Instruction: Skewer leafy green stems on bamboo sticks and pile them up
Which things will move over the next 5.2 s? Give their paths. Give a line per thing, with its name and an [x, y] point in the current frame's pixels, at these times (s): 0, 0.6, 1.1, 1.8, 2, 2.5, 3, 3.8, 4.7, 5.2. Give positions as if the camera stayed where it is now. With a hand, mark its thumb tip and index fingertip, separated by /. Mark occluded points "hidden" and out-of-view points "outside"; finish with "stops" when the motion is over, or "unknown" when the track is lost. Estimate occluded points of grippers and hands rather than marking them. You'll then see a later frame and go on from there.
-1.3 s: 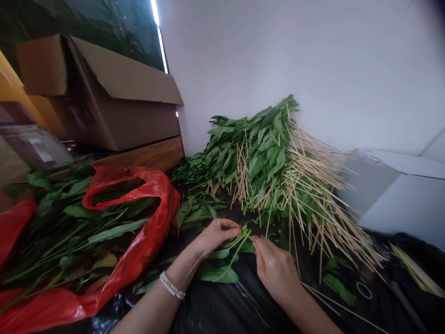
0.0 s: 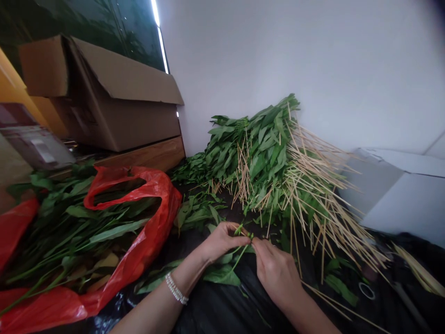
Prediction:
bamboo skewer with leafy stems: [248, 237] [249, 237] [240, 248] [241, 247] [241, 247] [241, 247] [242, 246] [250, 235] stops
leafy green stem: hidden hidden hidden hidden hidden [206, 210] [213, 222] [221, 233] stops
left hand: [251, 239]/[250, 237] [245, 231]/[245, 229] [224, 221]/[230, 216] [222, 213]/[226, 211] [220, 220]/[226, 215] [222, 218]/[225, 214] [233, 218]/[230, 214] [236, 219]/[235, 217] [236, 217]/[237, 218] [238, 220]/[237, 221]
right hand: [259, 246]/[251, 242] [259, 246]/[252, 243] [253, 256]/[250, 264] [253, 255]/[250, 262] [253, 255]/[249, 262] [252, 254]/[250, 262] [254, 253]/[251, 261] [261, 244]/[253, 241] stops

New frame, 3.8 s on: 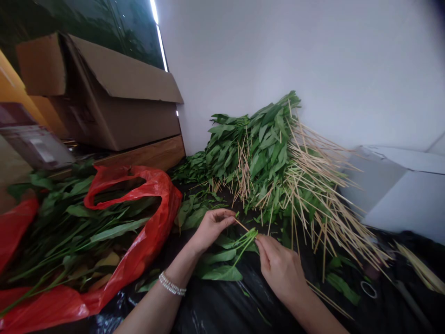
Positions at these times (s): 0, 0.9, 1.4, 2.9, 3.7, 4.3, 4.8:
leafy green stem: [222, 232] [223, 233] [224, 233] [226, 236] [228, 244] hidden hidden
left hand: [236, 218]/[236, 216] [236, 216]/[237, 217] [238, 219]/[238, 220] [241, 221]/[241, 222] [246, 224]/[248, 230] [211, 219]/[214, 209] [211, 206]/[216, 201]

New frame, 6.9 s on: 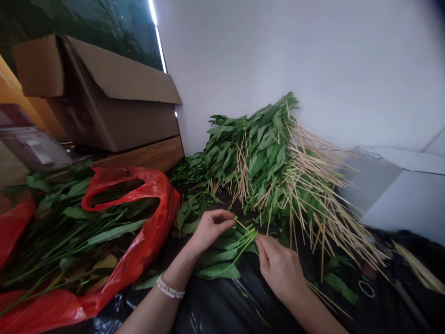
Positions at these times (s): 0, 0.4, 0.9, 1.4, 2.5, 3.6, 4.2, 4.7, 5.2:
leafy green stem: [216, 225] [216, 224] [215, 225] [217, 226] [222, 239] hidden hidden hidden hidden
leafy green stem: hidden hidden hidden hidden hidden hidden [232, 229] [220, 221] [215, 228]
left hand: [236, 223]/[235, 218] [236, 221]/[234, 216] [236, 221]/[235, 217] [236, 222]/[238, 217] [241, 226]/[241, 226] [243, 238]/[246, 238] [244, 233]/[247, 230] [218, 204]/[221, 201] [222, 207]/[221, 204]

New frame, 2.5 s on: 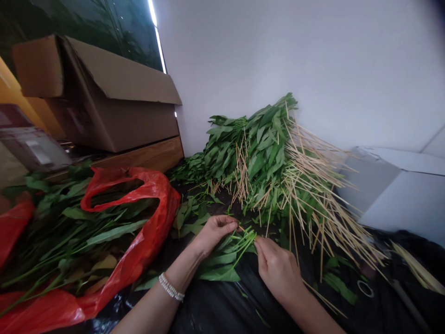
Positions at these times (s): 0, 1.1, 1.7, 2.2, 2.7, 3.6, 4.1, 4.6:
leafy green stem: hidden hidden [232, 230] [219, 222] [214, 229] [217, 225] [224, 234] [226, 238]
left hand: [240, 226]/[240, 227] [243, 239]/[246, 238] [244, 234]/[247, 231] [218, 205]/[221, 202] [221, 207]/[220, 204] [221, 206]/[230, 219] [232, 216]/[232, 216] [236, 222]/[238, 218]

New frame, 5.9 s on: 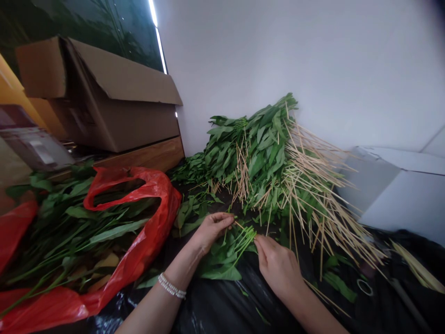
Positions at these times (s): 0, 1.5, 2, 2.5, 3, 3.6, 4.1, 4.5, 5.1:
left hand: [234, 218]/[234, 217] [238, 224]/[241, 217] [238, 224]/[238, 219] [237, 222]/[236, 218] [236, 221]/[235, 216] [237, 222]/[234, 217] [241, 228]/[240, 225] [243, 234]/[246, 232] [242, 234]/[246, 231]
right hand: [260, 242]/[255, 242] [259, 242]/[254, 243] [259, 242]/[253, 242] [259, 242]/[254, 243] [258, 243]/[254, 246] [258, 244]/[253, 246] [257, 246]/[254, 251] stops

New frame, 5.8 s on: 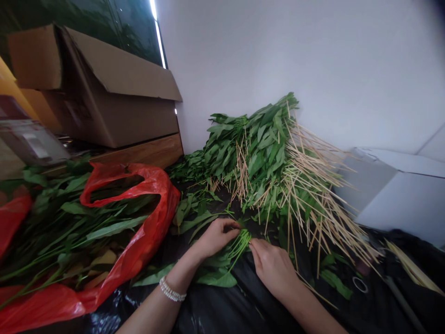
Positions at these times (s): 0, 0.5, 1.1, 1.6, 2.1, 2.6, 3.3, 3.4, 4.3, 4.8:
bamboo skewer with leafy stems: [245, 237] [246, 232] [251, 229] [250, 229] [250, 230] [251, 229] [250, 229] [250, 229] [243, 225] [242, 227]
left hand: [240, 232]/[245, 230] [242, 232]/[245, 227] [237, 224]/[237, 217] [236, 219]/[236, 214] [236, 217]/[233, 215] [237, 218]/[233, 216] [237, 219]/[234, 217] [236, 218]/[234, 216] [234, 212]/[236, 215] [200, 183]/[203, 180]
right hand: [254, 246]/[251, 251] [256, 244]/[251, 247] [260, 239]/[254, 238] [260, 239]/[254, 239] [261, 239]/[254, 238] [261, 240]/[254, 239] stops

